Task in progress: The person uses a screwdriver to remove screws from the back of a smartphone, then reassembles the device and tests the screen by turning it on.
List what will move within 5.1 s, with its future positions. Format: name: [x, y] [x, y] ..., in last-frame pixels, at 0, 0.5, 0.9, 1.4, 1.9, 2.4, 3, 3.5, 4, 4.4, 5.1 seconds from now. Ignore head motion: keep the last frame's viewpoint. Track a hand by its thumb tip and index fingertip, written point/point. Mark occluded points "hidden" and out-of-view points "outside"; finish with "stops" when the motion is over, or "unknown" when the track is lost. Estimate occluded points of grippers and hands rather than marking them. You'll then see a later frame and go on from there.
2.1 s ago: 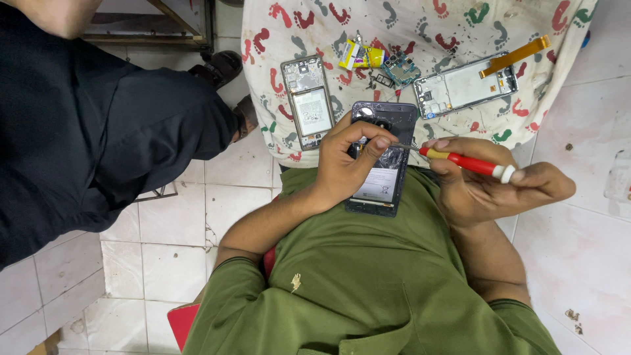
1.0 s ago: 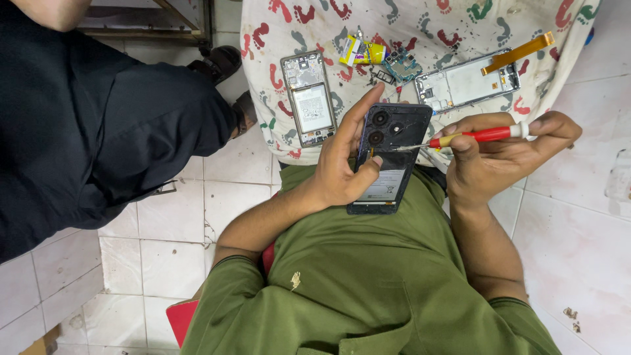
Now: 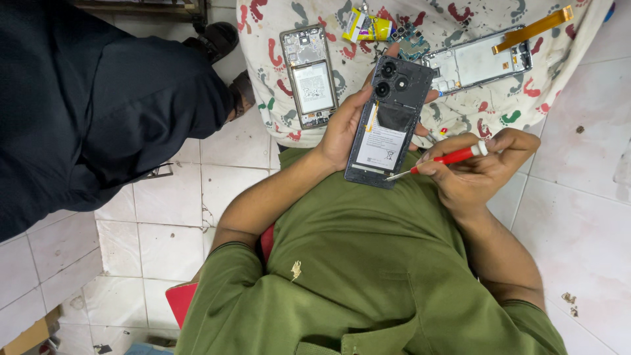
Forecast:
dark blue smartphone: [388, 122] [389, 121] [386, 119] [364, 105] [339, 91] [354, 99] [370, 97] [395, 106] [416, 109] [419, 105] [438, 108]
red and yellow screwdriver: [441, 161] [438, 160] [434, 162] [499, 28] [440, 6] [445, 14] stops
left hand: [365, 81]/[395, 47] [364, 79]/[397, 48] [361, 79]/[396, 53] [337, 66]/[383, 45] [304, 56]/[340, 22] [311, 61]/[361, 32] [381, 107]/[345, 46] [392, 109]/[362, 36] [333, 56]/[334, 29] [341, 59]/[349, 50] [349, 63]/[357, 55]
right hand: [425, 163]/[488, 151] [420, 158]/[480, 150] [412, 166]/[444, 154] [513, 20]/[549, 20] [455, 14]/outside [431, 95]/[447, 78] [391, 127]/[381, 96] [428, 112]/[394, 86] [460, 104]/[387, 100] [461, 99]/[393, 101] [465, 113]/[414, 112]

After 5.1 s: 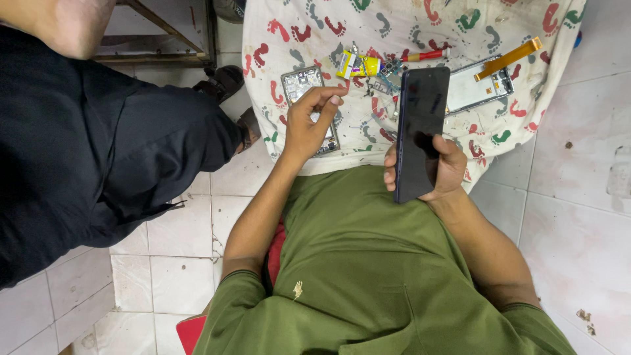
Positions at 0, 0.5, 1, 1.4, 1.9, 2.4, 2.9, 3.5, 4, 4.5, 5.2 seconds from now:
dark blue smartphone: [420, 133] [441, 125] [382, 143] [383, 151] [382, 153] [378, 159] [386, 166] [408, 177] [410, 171] [415, 152] [421, 121]
left hand: [338, 96]/[345, 89] [408, 165]/[403, 130] [365, 148]/[375, 133] [372, 150]/[378, 141] [366, 157]/[368, 142] [363, 162]/[367, 150] [369, 171]/[372, 159] [388, 180]/[396, 168] [391, 175]/[398, 162] [386, 150]/[391, 139] [384, 130]/[406, 114]
right hand: [445, 137]/[399, 137] [453, 147]/[407, 140] [381, 150]/[387, 134] [384, 151]/[389, 141] [390, 153]/[397, 145] [389, 165]/[393, 152] [410, 171]/[412, 161] [429, 185]/[436, 170] [432, 181]/[438, 164] [435, 165]/[449, 131] [430, 169]/[415, 91]

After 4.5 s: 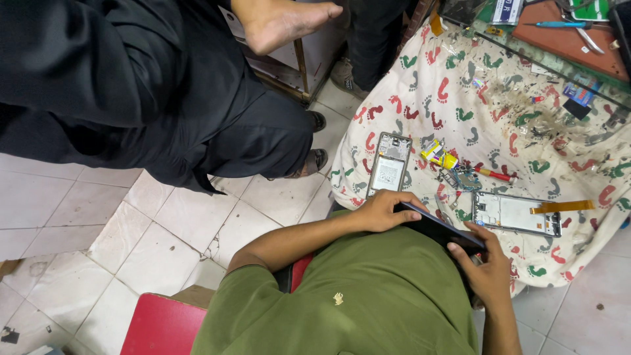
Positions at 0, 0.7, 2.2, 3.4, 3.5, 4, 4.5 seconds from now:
dark blue smartphone: [440, 229] [462, 198] [453, 203] stops
left hand: [419, 217]/[424, 211] [426, 199]/[444, 195] [424, 184]/[435, 181] stops
right hand: [452, 246]/[468, 223] [472, 224]/[466, 174] [474, 212]/[456, 173] [475, 213]/[461, 172] stops

